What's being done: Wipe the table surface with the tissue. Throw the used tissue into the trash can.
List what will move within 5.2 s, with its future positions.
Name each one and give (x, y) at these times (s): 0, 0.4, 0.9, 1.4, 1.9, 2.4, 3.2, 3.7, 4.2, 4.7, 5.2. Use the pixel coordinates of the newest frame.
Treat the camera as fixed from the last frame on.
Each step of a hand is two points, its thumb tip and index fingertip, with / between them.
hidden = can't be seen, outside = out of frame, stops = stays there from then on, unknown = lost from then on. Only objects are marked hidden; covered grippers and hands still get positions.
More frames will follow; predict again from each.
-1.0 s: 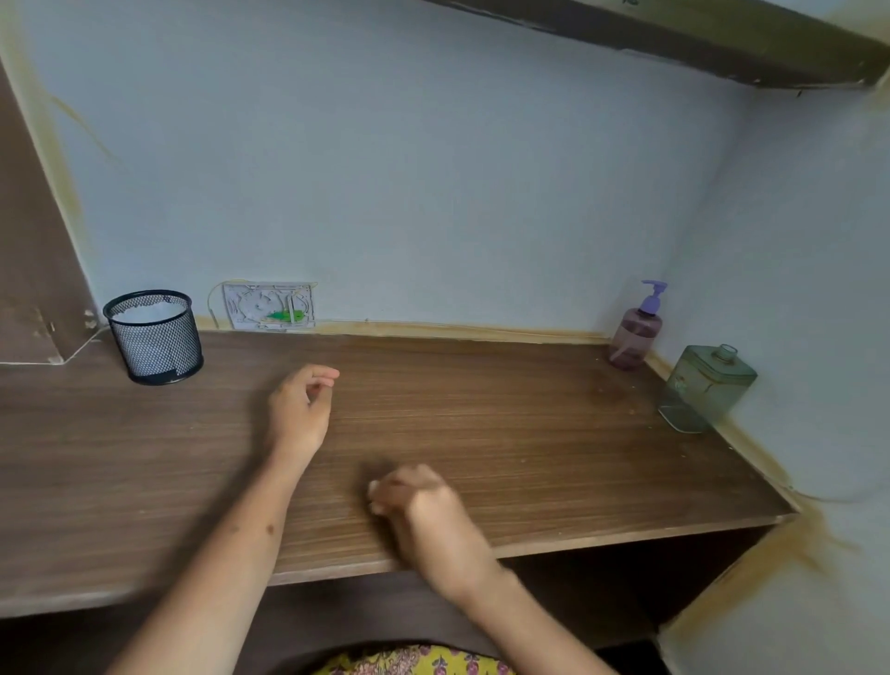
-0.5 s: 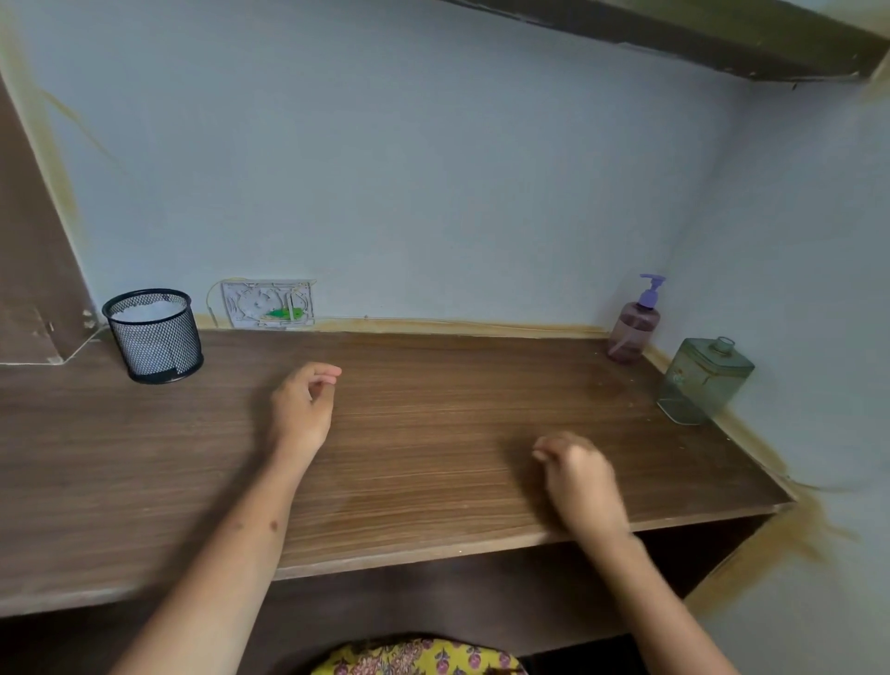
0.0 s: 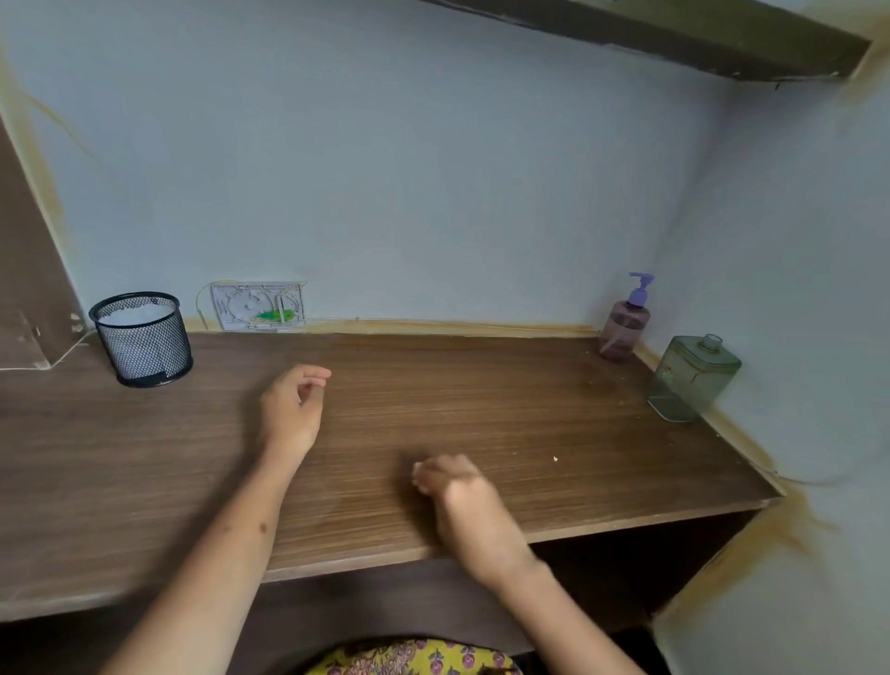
small crumpled white tissue: (417, 470) (515, 456) (574, 458) (668, 446) (463, 452) (550, 415) (454, 444) (444, 433) (427, 412) (110, 453) hidden
left hand: (311, 389)/(330, 377) (310, 390)/(330, 377) (312, 390)/(331, 377) (312, 390)/(331, 377) (312, 389)/(330, 377) (314, 400)/(336, 384) (335, 456)/(353, 434) (376, 472)/(375, 455) (356, 462)/(348, 480) outside outside
right hand: (443, 498)/(416, 484) (524, 478)/(512, 471) (583, 469)/(573, 456) (685, 455)/(668, 448) (475, 450)/(458, 445) (555, 422)/(549, 409) (471, 454)/(455, 441) (459, 448)/(446, 429) (441, 426)/(429, 413) (134, 467)/(114, 430) outside

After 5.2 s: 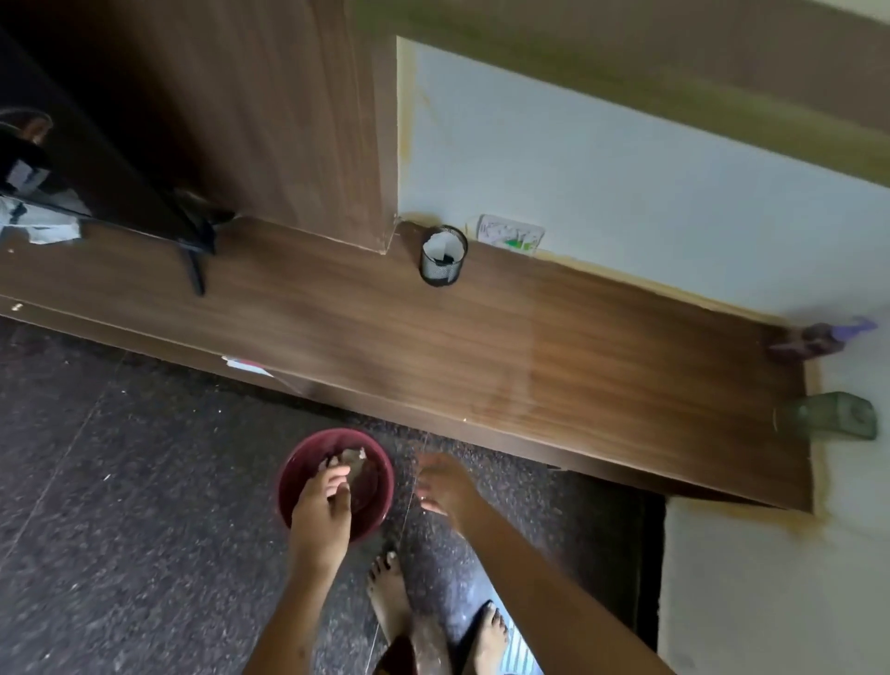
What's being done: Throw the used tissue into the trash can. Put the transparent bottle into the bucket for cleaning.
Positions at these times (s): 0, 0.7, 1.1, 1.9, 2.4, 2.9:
transparent green square bottle: (826, 416) (826, 416) (826, 416) (750, 411) (553, 419) (385, 469)
left hand: (341, 484)/(346, 471) (576, 432)/(584, 425) (687, 423)/(693, 419) (693, 420)/(697, 406) (559, 439)/(538, 415) (377, 481)/(370, 465)
right hand: (420, 478)/(414, 467) (630, 448)/(636, 438) (787, 434)/(814, 443) (747, 412)/(802, 405) (556, 440)/(579, 395) (379, 492)/(394, 442)

